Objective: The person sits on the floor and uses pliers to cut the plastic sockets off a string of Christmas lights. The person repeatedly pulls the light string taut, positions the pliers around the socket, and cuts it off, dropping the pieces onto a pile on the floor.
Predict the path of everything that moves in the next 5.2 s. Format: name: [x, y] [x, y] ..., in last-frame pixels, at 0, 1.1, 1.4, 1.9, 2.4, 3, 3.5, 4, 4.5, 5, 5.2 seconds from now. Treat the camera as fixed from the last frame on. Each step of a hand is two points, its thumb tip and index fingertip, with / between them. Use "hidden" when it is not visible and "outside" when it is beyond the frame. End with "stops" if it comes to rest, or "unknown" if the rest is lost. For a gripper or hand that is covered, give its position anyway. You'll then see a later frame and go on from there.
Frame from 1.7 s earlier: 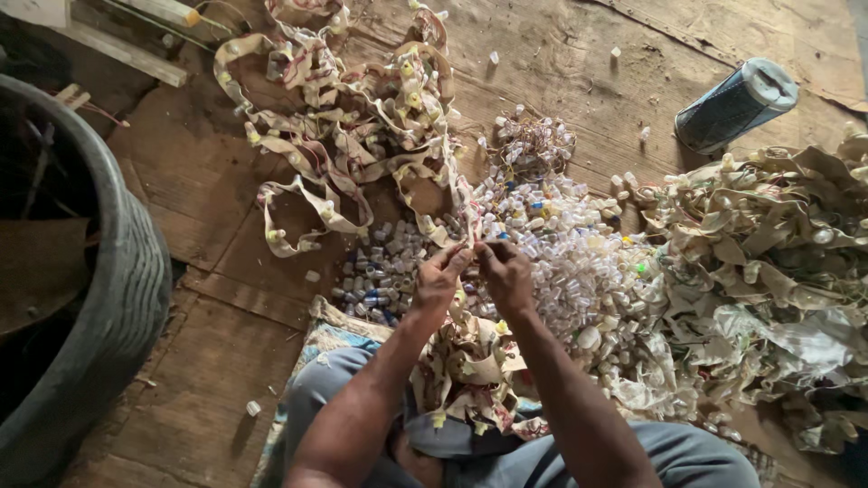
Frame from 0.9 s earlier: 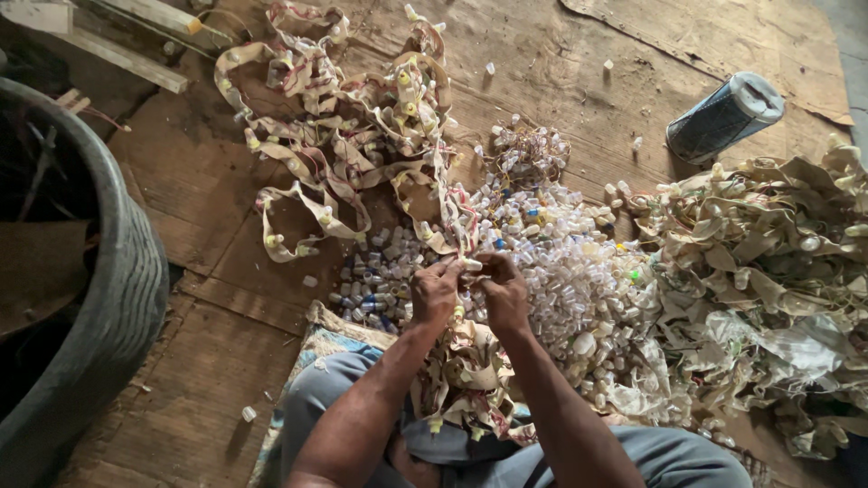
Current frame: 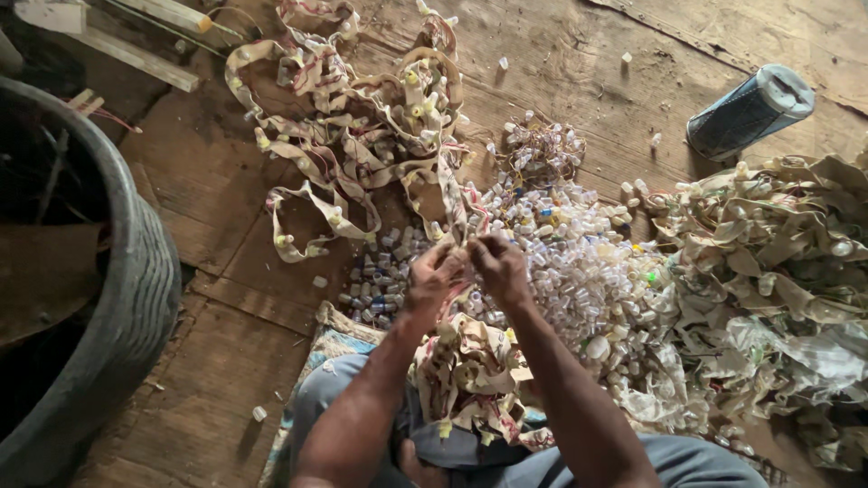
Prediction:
beige ribbon string of Christmas lights: [446, 176] [442, 171] [444, 172] [442, 179] [431, 173] [431, 173] [433, 167] [418, 171] [413, 172] [404, 176] [402, 177]
left hand: [460, 255]/[464, 247] [458, 249]/[460, 243] [458, 253]/[459, 247] [453, 260]/[454, 256] [443, 252]/[442, 241] [448, 253]/[448, 241] [450, 257]/[456, 249] [450, 241]/[456, 236] [443, 243]/[443, 245] [441, 256]/[447, 262] [442, 266]/[449, 277]
right hand: [476, 247]/[473, 249] [492, 258]/[490, 254] [492, 267]/[490, 243] [468, 261]/[467, 256] [474, 263]/[469, 267] [476, 265]/[463, 241] [483, 247]/[486, 235] [466, 248]/[462, 247] [462, 262]/[466, 243] [472, 244]/[466, 240] [457, 227]/[448, 225]

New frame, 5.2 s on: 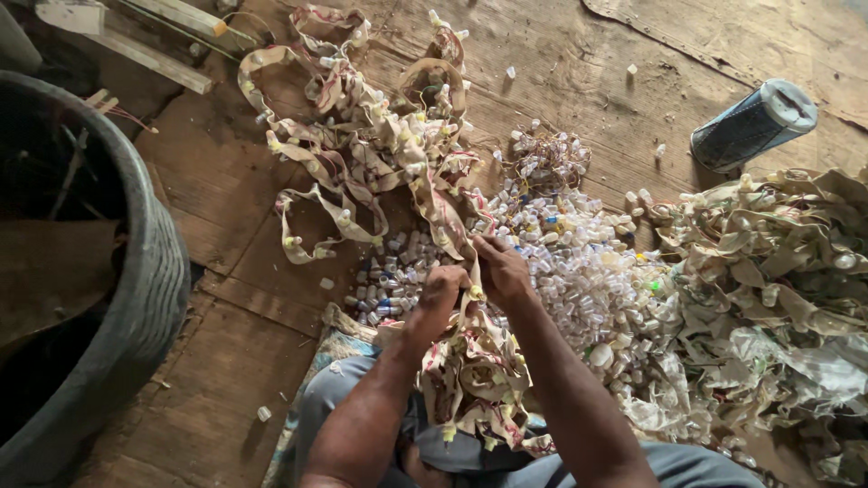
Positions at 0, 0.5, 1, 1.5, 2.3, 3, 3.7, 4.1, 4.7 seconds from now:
beige ribbon string of Christmas lights: [427, 187] [427, 192] [424, 187] [431, 183] [422, 189] [420, 189] [414, 185] [410, 191] [420, 177]
left hand: [465, 276]/[472, 287] [460, 249]/[463, 247] [457, 253]/[460, 251] [468, 252]/[472, 244] [457, 253]/[461, 249] [454, 257]/[453, 253] [449, 257]/[448, 253] [443, 257]/[444, 255] [440, 265]/[446, 251]
right hand: [481, 237]/[472, 235] [475, 269]/[478, 259] [490, 274]/[479, 249] [487, 237]/[476, 248] [473, 261]/[473, 255] [476, 263]/[469, 253] [467, 256]/[466, 243] [541, 263]/[539, 240] [446, 339]/[452, 301]

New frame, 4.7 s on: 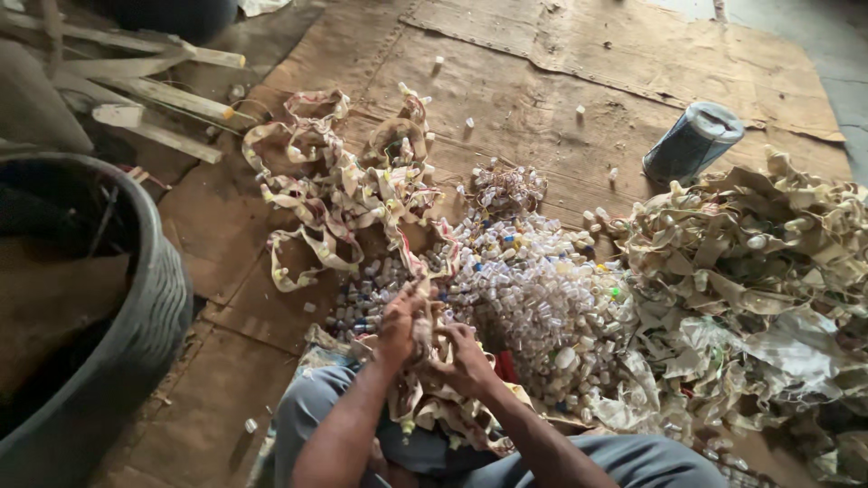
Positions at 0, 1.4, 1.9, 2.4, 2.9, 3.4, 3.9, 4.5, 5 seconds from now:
beige ribbon string of Christmas lights: [396, 224] hidden hidden hidden [383, 324] [419, 258] [386, 249] [383, 248] [379, 260]
left hand: [420, 299]/[428, 287] outside outside outside [342, 434]/[323, 398] [446, 295]/[420, 270] [408, 299]/[376, 285] [397, 358]/[391, 347] [331, 377]/[336, 359]

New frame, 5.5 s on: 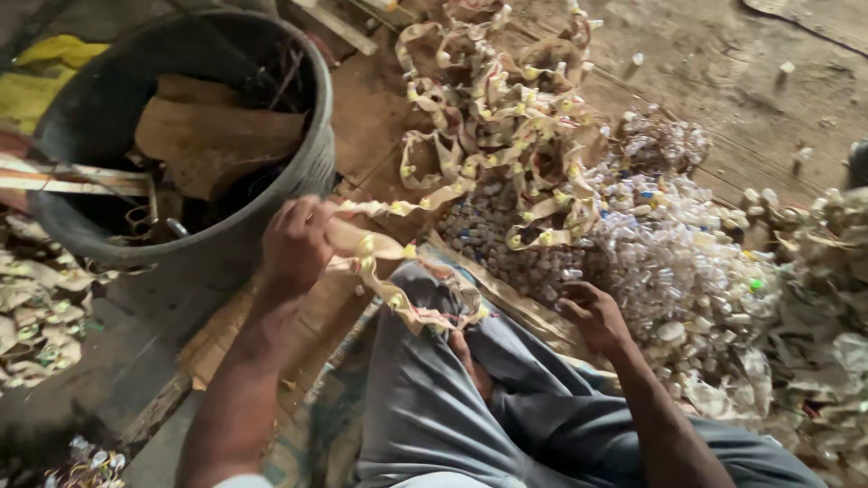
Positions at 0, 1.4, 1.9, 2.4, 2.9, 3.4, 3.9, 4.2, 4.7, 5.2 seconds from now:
beige ribbon string of Christmas lights: [475, 165] [461, 168] [468, 169] [497, 158] [545, 170] [537, 172] [553, 165] [553, 174] [554, 188] [555, 175]
left hand: [323, 222]/[328, 209] [353, 270]/[334, 243] [387, 245]/[373, 230] [462, 225]/[458, 218] [511, 324]/[514, 306] [538, 276]/[547, 287] [547, 325]/[549, 338] [526, 291]/[543, 281] [547, 276]/[566, 274] [552, 287]/[573, 272]
right hand: [563, 301]/[563, 292] [552, 312]/[553, 298] [544, 315]/[545, 302] [547, 303]/[545, 289] [535, 297]/[538, 275] [534, 316]/[539, 290] [571, 280]/[577, 257] [559, 282]/[564, 269] [578, 290]/[576, 277] [614, 264]/[608, 249]

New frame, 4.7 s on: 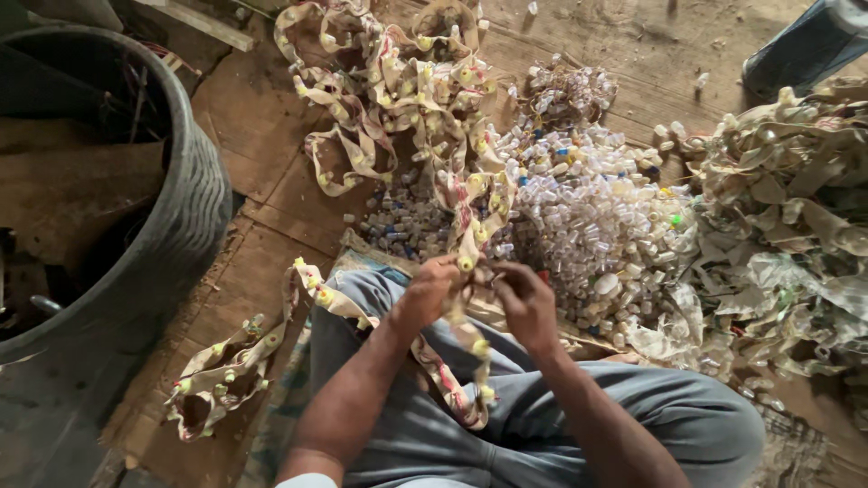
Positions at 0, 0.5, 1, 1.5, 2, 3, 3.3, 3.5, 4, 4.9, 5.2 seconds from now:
beige ribbon string of Christmas lights: [450, 183] [448, 170] [445, 165] [447, 170] [441, 171] [452, 164] [450, 168] [447, 169] [450, 169] [457, 164] [449, 165]
red-handled pliers: hidden hidden hidden hidden [540, 277] [534, 284] [528, 283] [524, 284] [530, 286] [582, 258] [586, 254]
left hand: [462, 276]/[480, 269] [468, 286]/[487, 265] [496, 245]/[499, 232] [514, 256]/[514, 256] [502, 250]/[506, 252] [488, 220]/[492, 221] [489, 227]/[490, 225] [489, 230]/[492, 228] [492, 235]/[493, 238] [489, 234]/[488, 243] [480, 234]/[487, 252]
right hand: [495, 283]/[490, 270] [523, 252]/[514, 236] [518, 255]/[520, 253] [530, 255]/[521, 256] [538, 290]/[558, 276] [537, 314]/[543, 308] [532, 312]/[539, 308] [530, 312]/[537, 307] [539, 311]/[545, 307] [579, 279]/[592, 262] [577, 273]/[583, 268]

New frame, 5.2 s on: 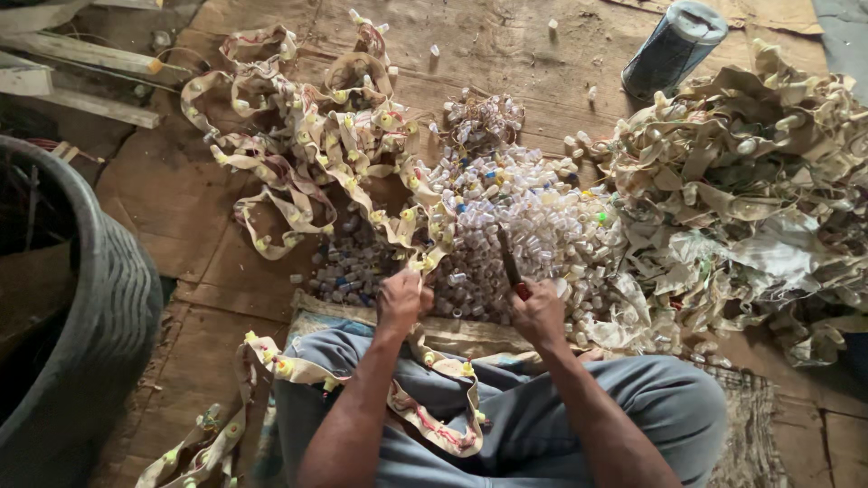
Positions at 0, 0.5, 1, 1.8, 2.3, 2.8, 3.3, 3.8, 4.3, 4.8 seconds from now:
red-handled pliers: [513, 271] [471, 302] [460, 294] [463, 297] [460, 302] [459, 301] [471, 297] [452, 309] stops
left hand: [415, 270]/[424, 286] [412, 261]/[421, 256] [423, 264]/[419, 259] [428, 273]/[423, 266] [419, 259]/[417, 272] [429, 266]/[421, 277] [432, 278]/[421, 283] [413, 262]/[406, 271] [411, 261]/[407, 268] [418, 268]/[411, 274]
right hand: [509, 289]/[514, 284] [475, 314]/[468, 309] [463, 321]/[465, 292] [467, 321]/[469, 292] [465, 329]/[458, 312] [468, 329]/[467, 300] [485, 323]/[481, 295] [451, 329]/[450, 327] [456, 329]/[453, 312] [458, 332]/[453, 311]

